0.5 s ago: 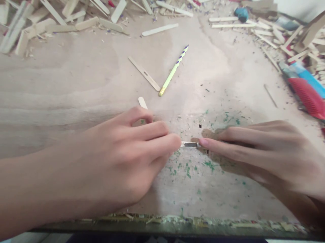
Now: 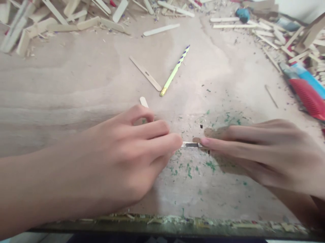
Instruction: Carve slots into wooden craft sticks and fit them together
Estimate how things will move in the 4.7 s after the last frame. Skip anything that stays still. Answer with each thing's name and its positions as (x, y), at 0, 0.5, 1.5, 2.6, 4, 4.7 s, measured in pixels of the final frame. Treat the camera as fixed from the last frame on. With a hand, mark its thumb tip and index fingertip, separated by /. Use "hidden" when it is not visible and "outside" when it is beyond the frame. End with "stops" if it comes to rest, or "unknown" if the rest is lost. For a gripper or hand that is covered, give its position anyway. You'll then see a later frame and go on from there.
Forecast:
craft knife with pale handle: (202, 146) (202, 145) (204, 146) (203, 145) (200, 146) (212, 143)
wooden craft stick with marked slot: (186, 144) (187, 144) (187, 144) (186, 144) (187, 142) (189, 138)
left hand: (165, 161)/(149, 167) (166, 157)/(154, 163) (166, 159)/(156, 162) (168, 157)/(157, 163) (166, 157)/(154, 163) (164, 151)/(169, 152)
right hand: (225, 150)/(200, 142) (233, 150)/(204, 138) (222, 149)/(198, 140) (225, 147)/(198, 139) (227, 160)/(200, 142) (228, 145)/(210, 135)

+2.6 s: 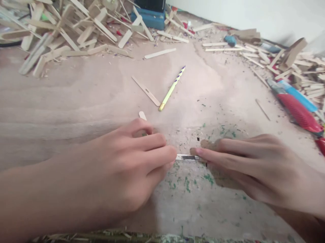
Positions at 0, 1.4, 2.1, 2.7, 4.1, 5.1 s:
craft knife with pale handle: (200, 158) (197, 159) (209, 156) (209, 156) (200, 160) (201, 159)
wooden craft stick with marked slot: (183, 157) (184, 155) (186, 151) (186, 151) (181, 156) (181, 155)
left hand: (166, 172)/(155, 176) (164, 171)/(152, 176) (162, 165)/(168, 165) (173, 160)/(183, 147) (181, 172)/(189, 135) (183, 171)/(188, 135)
right hand: (221, 160)/(195, 151) (223, 174)/(197, 155) (223, 158)/(206, 148) (221, 160)/(203, 148) (211, 161)/(197, 153) (212, 163)/(198, 154)

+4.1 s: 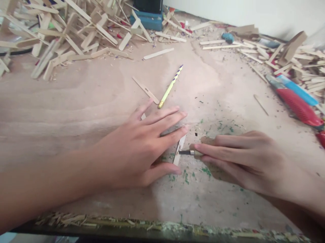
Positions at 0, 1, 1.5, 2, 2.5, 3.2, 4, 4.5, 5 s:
craft knife with pale handle: (198, 154) (198, 153) (208, 157) (205, 148) (202, 150) (201, 150) (202, 150) (202, 151) (203, 153)
wooden craft stick with marked slot: (179, 150) (180, 150) (184, 160) (187, 150) (187, 149) (185, 149) stops
left hand: (179, 165)/(186, 131) (181, 164)/(186, 131) (166, 144)/(181, 145) (165, 142)/(171, 148) (164, 149)/(168, 153) stops
right hand: (208, 154)/(194, 147) (209, 156)/(196, 148) (218, 160)/(203, 151) (218, 154)/(203, 145) (218, 163)/(202, 149) (206, 152)/(199, 145) (208, 153)/(202, 145) (208, 153)/(203, 145) (208, 156)/(201, 147)

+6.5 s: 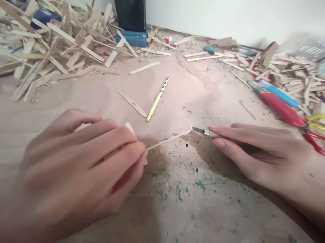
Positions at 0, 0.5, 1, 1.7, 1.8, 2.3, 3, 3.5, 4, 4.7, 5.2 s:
craft knife with pale handle: (213, 134) (198, 161) (193, 160) (190, 164) (189, 164) (188, 163) (191, 164) stops
wooden craft stick with marked slot: (166, 140) (171, 158) (171, 161) (169, 165) (169, 165) (168, 164) (169, 164) (169, 164) (169, 164) (169, 164) (168, 161)
left hand: (140, 151)/(139, 159) (155, 171)/(149, 178) (162, 177)/(160, 180) (167, 174)/(176, 149) (166, 174)/(176, 149) (162, 174)/(175, 148) (163, 175)/(176, 149) (163, 175)/(176, 148) (165, 176)/(176, 148) (163, 176)/(176, 149) (166, 179)/(164, 155)
right hand: (215, 136)/(209, 130) (205, 161)/(194, 153) (200, 163)/(191, 156) (198, 167)/(188, 158) (197, 166)/(187, 158) (195, 165)/(185, 157) (195, 168)/(187, 161) (196, 166)/(189, 162) (196, 166)/(189, 160) stops

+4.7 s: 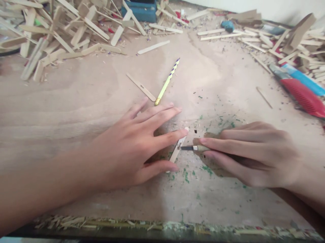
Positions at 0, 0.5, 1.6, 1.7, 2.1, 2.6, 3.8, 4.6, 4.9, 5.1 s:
craft knife with pale handle: (202, 148) (201, 149) (199, 148) (199, 148) (199, 147) (198, 148) (198, 150) (200, 152) (199, 153) (199, 155)
left hand: (171, 160)/(185, 135) (174, 162)/(172, 140) (163, 154)/(169, 155) (163, 154)/(168, 157) (162, 153)/(162, 161) (164, 156)/(157, 163) (162, 160)/(151, 170) (162, 162)/(161, 166) (162, 163)/(152, 169) (164, 163)/(155, 168)
right hand: (206, 150)/(199, 144) (208, 151)/(199, 145) (212, 149)/(198, 143) (211, 149)/(197, 144) (206, 150)/(195, 148) (216, 152)/(199, 145) (216, 155)/(198, 149) (212, 160)/(198, 157) (214, 164)/(199, 158) (211, 162)/(203, 172)

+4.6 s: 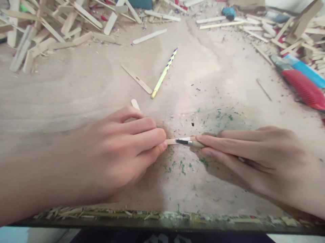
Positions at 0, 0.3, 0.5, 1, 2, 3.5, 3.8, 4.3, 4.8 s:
left hand: (158, 153)/(158, 159) (158, 155)/(149, 161) (160, 155)/(152, 160) (160, 153)/(151, 162) (157, 152)/(157, 158) (155, 152)/(161, 159) (153, 153)/(164, 156) (155, 151)/(157, 157) (156, 152)/(152, 159)
right hand: (209, 152)/(195, 149) (210, 156)/(196, 150) (207, 154)/(199, 164) (207, 153)/(194, 142) (206, 150)/(191, 143) (201, 150)/(188, 140) stops

